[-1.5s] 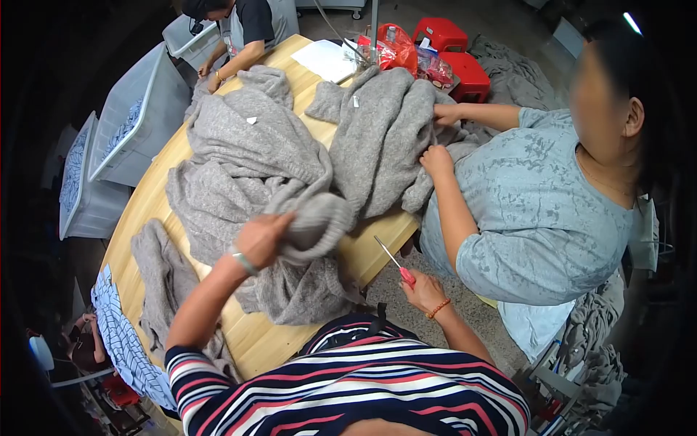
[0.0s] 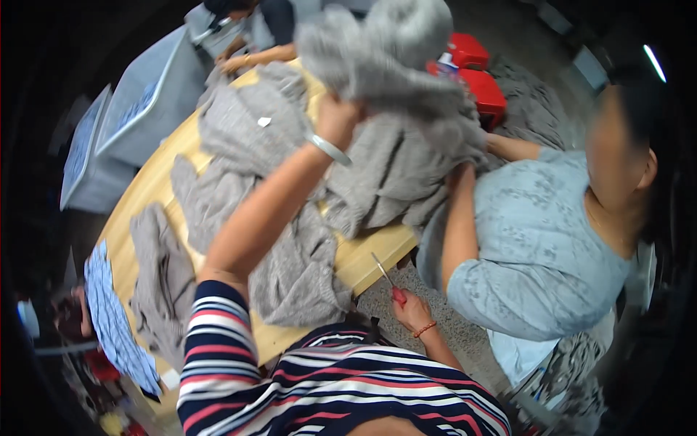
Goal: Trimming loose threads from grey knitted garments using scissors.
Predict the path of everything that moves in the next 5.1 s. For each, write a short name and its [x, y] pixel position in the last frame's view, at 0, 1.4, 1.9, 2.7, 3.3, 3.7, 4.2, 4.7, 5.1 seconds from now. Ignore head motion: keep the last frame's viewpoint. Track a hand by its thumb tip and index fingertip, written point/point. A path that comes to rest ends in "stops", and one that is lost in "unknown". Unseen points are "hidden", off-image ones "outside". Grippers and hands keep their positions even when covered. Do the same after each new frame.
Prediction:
red-handled scissors: [393, 288] [326, 311] [321, 312] [316, 327] [305, 342] [299, 361] [295, 350] [367, 281] [311, 301]
grey knitted cardigan: [381, 60] [368, 156] stops
grey knitted cardigan: [278, 251] [214, 268] [209, 274] [218, 284] [217, 284] [213, 298] [211, 302] [211, 313] [229, 273]
left hand: [351, 101]/[352, 94] [275, 309]/[275, 300] [285, 323]/[273, 310] [274, 342]/[261, 331] [282, 346]/[264, 335] [267, 352]/[254, 344] [236, 344]/[232, 339] [307, 325]/[297, 311] [219, 304]/[220, 305]
right hand: [391, 301]/[397, 296] [340, 317]/[344, 309] [333, 321]/[335, 313] [329, 329]/[329, 323] [320, 344]/[320, 336] [314, 362]/[315, 354] [307, 362]/[310, 352] [363, 300]/[364, 287] [320, 312]/[316, 301]

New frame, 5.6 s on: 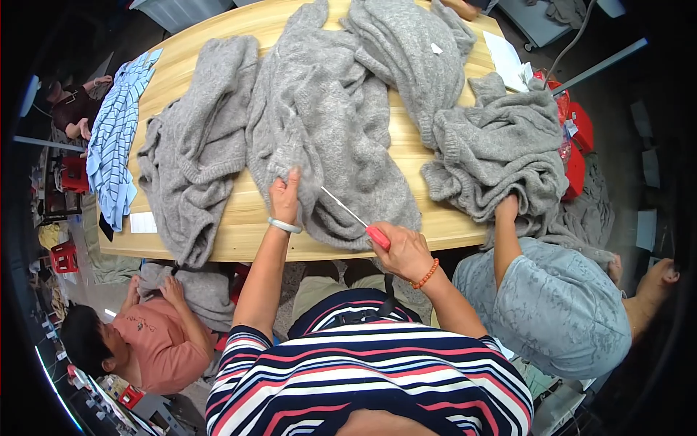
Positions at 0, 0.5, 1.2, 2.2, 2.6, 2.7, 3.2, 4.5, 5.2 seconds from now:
red-handled scissors: [367, 227] [326, 213] [295, 190] [322, 148] [318, 154] [322, 152] [387, 143] [401, 213] [414, 207]
grey knitted cardigan: [327, 136] [320, 134] [322, 122] [324, 121] [322, 119] [322, 118] [322, 120] [331, 137] [194, 89]
left hand: [296, 171]/[293, 185] [246, 162]/[247, 155] [258, 146]/[261, 142] [286, 120]/[285, 116] [283, 125]/[283, 123] [281, 123]/[281, 120] [274, 120]/[275, 115] [328, 219]/[348, 209] [91, 183]/[83, 177]
right hand: [374, 242]/[375, 231] [336, 229]/[338, 220] [303, 206]/[315, 205] [328, 164]/[336, 160] [329, 170]/[339, 167] [330, 169]/[340, 166] [384, 154]/[391, 152] [395, 230]/[404, 225] [409, 224]/[417, 219]

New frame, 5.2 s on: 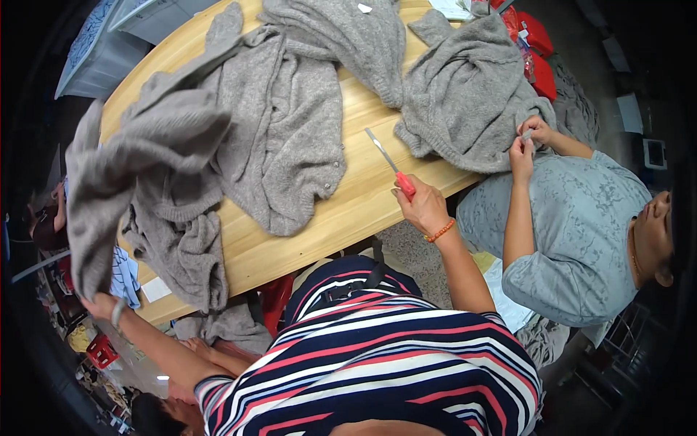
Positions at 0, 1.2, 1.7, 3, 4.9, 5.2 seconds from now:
red-handled scissors: [397, 173] [379, 226] [371, 223] [393, 193] [390, 201] [377, 195]
grey knitted cardigan: [142, 153] [164, 160] stops
grey knitted cardigan: [278, 131] [276, 130] [274, 130] [284, 136] [293, 135] [291, 136]
left hand: [93, 287]/[84, 286] [323, 219]/[319, 191] [333, 221]/[328, 192] [359, 177]/[358, 179] [356, 205]/[354, 181] [355, 204]/[353, 180]
right hand: [399, 191]/[404, 184] [391, 241]/[397, 234] [386, 239]/[391, 232] [395, 207]/[401, 201] [399, 206]/[406, 200] [386, 208]/[393, 203]

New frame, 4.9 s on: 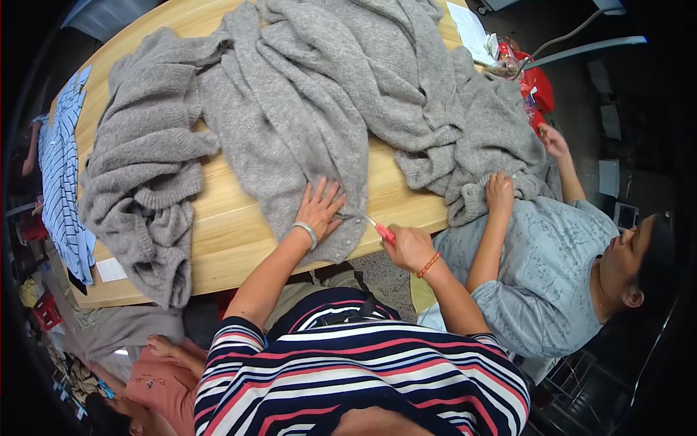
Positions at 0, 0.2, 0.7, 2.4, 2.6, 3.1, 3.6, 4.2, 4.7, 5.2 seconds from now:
red-handled scissors: [379, 227] [368, 219] [372, 229] [366, 221] [373, 216] [382, 204] [404, 201] [360, 193] [370, 219] [368, 229]
grey knitted cardigan: [292, 136] [287, 137] [283, 136] [87, 88] [117, 123] [140, 140] stops
grey knitted cardigan: [381, 60] [381, 60] [381, 60] [381, 60] [381, 60] [381, 60] [383, 60] [267, 139] [260, 150] [263, 170]
right hand: [387, 234]/[394, 229] [374, 234]/[381, 229] [375, 240]/[382, 237] [369, 241]/[375, 235] [373, 236]/[380, 231] [379, 220]/[386, 216] [403, 214]/[408, 214] [364, 208]/[369, 203] [370, 233]/[375, 227] [369, 243]/[373, 236]

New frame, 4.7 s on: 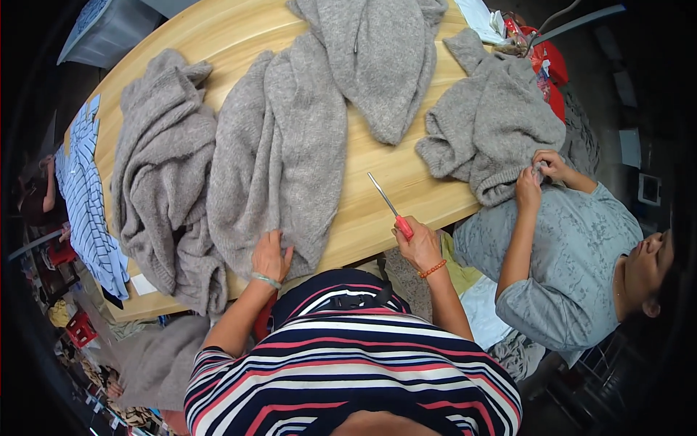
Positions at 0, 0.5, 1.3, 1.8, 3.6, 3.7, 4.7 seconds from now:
red-handled scissors: [396, 216] [395, 226] [405, 249] [399, 223] [410, 254] [411, 256] [431, 225]
grey knitted cardigan: [278, 158] [282, 177] [306, 179] [307, 173] [302, 161] [298, 160] [346, 185]
left hand: [294, 251]/[278, 231] [316, 238]/[314, 226] [371, 209]/[371, 184] [373, 206]/[374, 182] [377, 175]/[370, 149] [378, 175]/[371, 150] [381, 224]/[375, 214]
right hand: [397, 230]/[402, 224] [396, 241]/[400, 233] [410, 263]/[417, 258] [405, 238]/[413, 235] [415, 266]/[419, 260] [416, 270]/[420, 263] [427, 239]/[429, 230]

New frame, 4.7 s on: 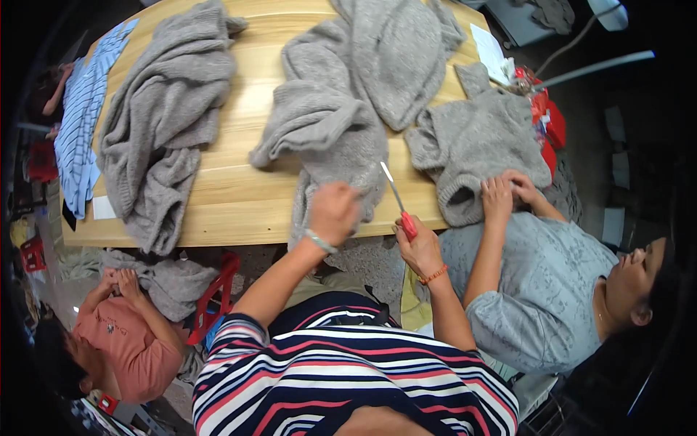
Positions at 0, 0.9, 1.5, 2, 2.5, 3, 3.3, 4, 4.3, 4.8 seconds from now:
red-handled scissors: [404, 214] [434, 184] [372, 193] [378, 115] [389, 192] [371, 226] [368, 223] [363, 239] [360, 256] [361, 252]
grey knitted cardigan: [332, 136] [356, 135] [353, 153] [348, 154] [349, 155] [344, 159] [336, 150] [332, 155] stops
left hand: [353, 204]/[351, 191] [364, 82]/[370, 66] [321, 228]/[314, 226] [322, 245]/[316, 236] [344, 188]/[342, 177] [328, 176]/[329, 175] [322, 171]/[322, 168] [318, 195]/[316, 196] [302, 187]/[300, 186] [313, 197]/[309, 191]
right hand: [398, 227]/[401, 220] [418, 197]/[422, 186] [377, 206]/[379, 192] [370, 130]/[378, 114] [386, 207]/[393, 188] [374, 245]/[377, 229] [373, 242]/[375, 229] [370, 256]/[370, 242] [369, 271]/[369, 258] [371, 270]/[372, 256]

